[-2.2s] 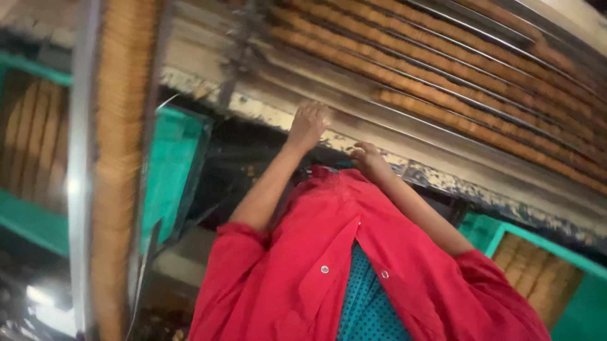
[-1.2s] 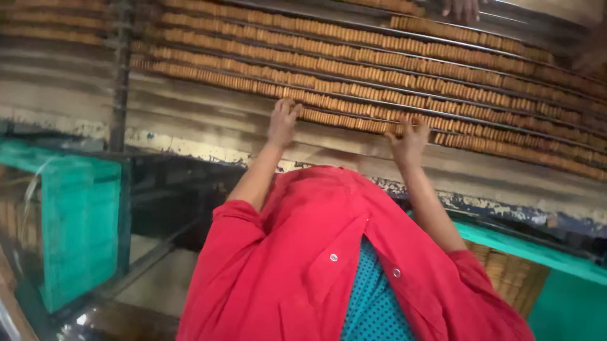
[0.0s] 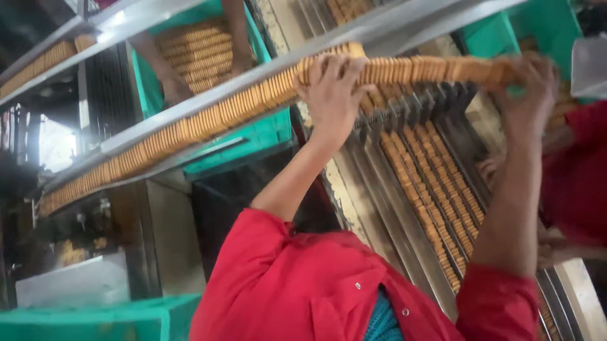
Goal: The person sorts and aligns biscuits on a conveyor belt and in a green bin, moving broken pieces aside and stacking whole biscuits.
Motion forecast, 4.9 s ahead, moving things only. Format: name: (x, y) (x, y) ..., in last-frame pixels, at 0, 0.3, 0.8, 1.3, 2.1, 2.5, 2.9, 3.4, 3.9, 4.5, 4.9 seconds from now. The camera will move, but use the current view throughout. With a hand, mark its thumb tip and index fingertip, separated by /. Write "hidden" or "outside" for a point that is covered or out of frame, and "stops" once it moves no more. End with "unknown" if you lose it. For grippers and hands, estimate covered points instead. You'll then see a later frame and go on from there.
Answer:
row of biscuits: (422, 70) outside (421, 26) hidden hidden hidden hidden hidden hidden hidden hidden
handful of biscuits: hidden hidden hidden outside outside outside outside outside (109, 324) (96, 321) (54, 339)
left hand: (376, 88)/(364, 62) (398, 20)/(383, 1) (347, 82)/(332, 64) (101, 315)/(90, 316) outside outside outside outside outside outside outside
right hand: (492, 94)/(506, 74) (517, 7)/outside (498, 15)/outside (215, 118)/(207, 101) (137, 340)/(129, 337) (152, 339)/(151, 324) outside outside (119, 312)/(116, 305) (115, 317)/(97, 311) (55, 334)/(56, 324)

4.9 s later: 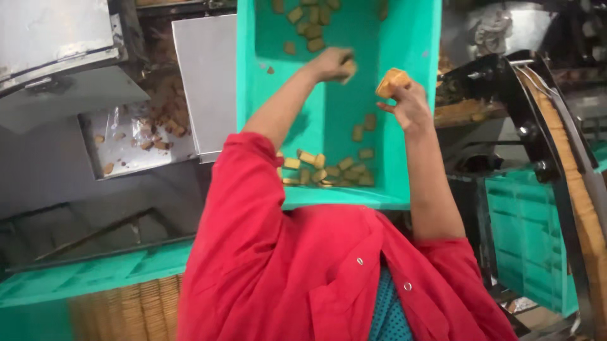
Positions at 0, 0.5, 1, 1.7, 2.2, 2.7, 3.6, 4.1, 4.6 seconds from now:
handful of biscuits: (392, 83) (571, 240) outside outside outside hidden hidden hidden hidden
left hand: (352, 73)/(354, 62) (553, 217)/(582, 200) outside outside outside outside outside outside outside
right hand: (393, 82)/(393, 73) (576, 249)/(575, 203) outside outside outside outside outside outside outside

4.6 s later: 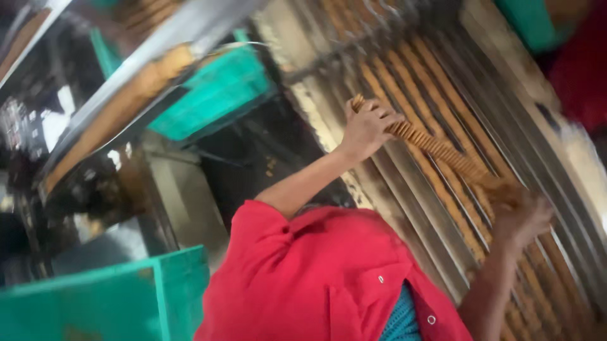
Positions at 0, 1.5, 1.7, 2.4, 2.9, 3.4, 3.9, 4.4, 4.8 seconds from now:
row of biscuits: hidden hidden (486, 291) (488, 278) (466, 252) (457, 198) outside outside hidden
left hand: (391, 137)/(397, 117) (248, 103)/(237, 82) (375, 175)/(381, 150) (421, 226)/(433, 211) (417, 222)/(427, 208) (417, 174)/(425, 157) outside (239, 2)/outside (365, 116)/(369, 103)
right hand: (486, 196)/(502, 189) (343, 128)/(345, 113) (369, 206)/(377, 198) (498, 324)/(511, 326) (458, 279)/(474, 273) (493, 230)/(519, 224) outside outside (370, 152)/(374, 138)

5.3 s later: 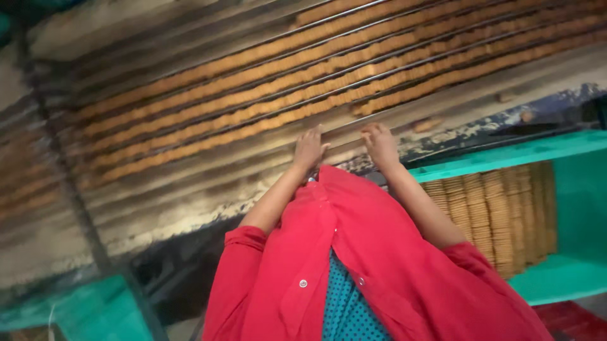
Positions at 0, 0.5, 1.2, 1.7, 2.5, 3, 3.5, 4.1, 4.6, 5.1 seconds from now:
row of biscuits: (417, 92) (447, 75) (330, 115) (316, 116) outside outside hidden hidden hidden hidden
left hand: (332, 142)/(321, 121) (384, 115)/(377, 89) (306, 133)/(296, 118) (298, 129)/(288, 115) outside outside outside outside outside outside
right hand: (368, 134)/(367, 129) (493, 60)/(499, 49) (370, 111)/(372, 91) (357, 105)/(357, 86) outside outside outside outside outside outside

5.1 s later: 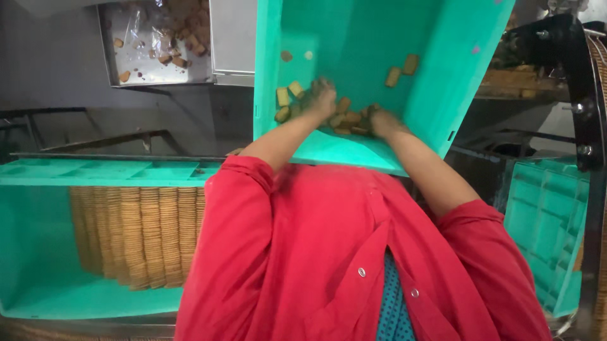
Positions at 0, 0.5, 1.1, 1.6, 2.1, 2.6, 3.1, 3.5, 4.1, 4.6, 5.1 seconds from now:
handful of biscuits: (355, 119) (354, 120) (400, 77) (381, 72) (380, 75) (371, 65) (366, 71) (398, 49) (492, 50) (569, 210) outside
left hand: (333, 90)/(333, 86) (342, 105)/(344, 99) (357, 103)/(362, 99) (363, 129)/(362, 128) (358, 109)/(358, 106) (356, 44)/(354, 45) (361, 35)/(357, 30) (377, 20)/(378, 12) (481, 30)/(495, 16) (549, 242)/outside outside
right hand: (370, 115)/(371, 112) (370, 118)/(364, 114) (400, 58)/(408, 56) (370, 76)/(383, 59) (372, 70)/(380, 56) (365, 62)/(373, 51) (361, 75)/(365, 65) (395, 42)/(392, 39) (521, 57)/(491, 31) (583, 206)/(581, 175) outside

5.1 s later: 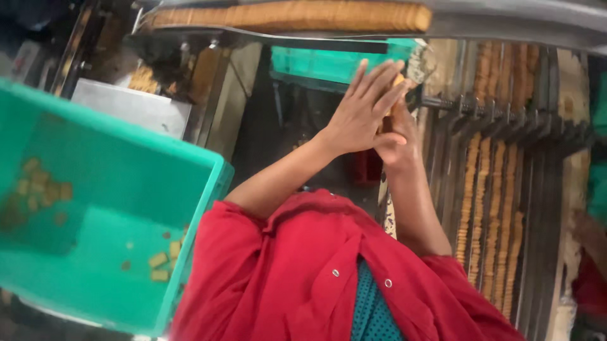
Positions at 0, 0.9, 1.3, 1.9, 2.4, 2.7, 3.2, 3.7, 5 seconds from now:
handful of biscuits: (395, 95) (390, 14) (371, 21) (345, 21) (325, 20) (303, 19) hidden hidden hidden
row of biscuits: hidden hidden hidden hidden hidden hidden (443, 273) (443, 273) (480, 254)
left hand: (403, 139)/(399, 82) (373, 22)/outside (352, 23)/(358, 2) (314, 21)/(320, 8) (299, 25)/(305, 13) (278, 27)/(288, 15) (383, 143)/(387, 137) (454, 226)/(465, 205) (470, 221)/(488, 213)
right hand: (405, 99)/(391, 77) (395, 9)/outside (362, 39)/(381, 10) (368, 24)/(373, 19) (334, 38)/(344, 14) (306, 33)/(309, 16) (365, 158)/(384, 142) (427, 317)/(450, 339) (486, 304)/(510, 311)

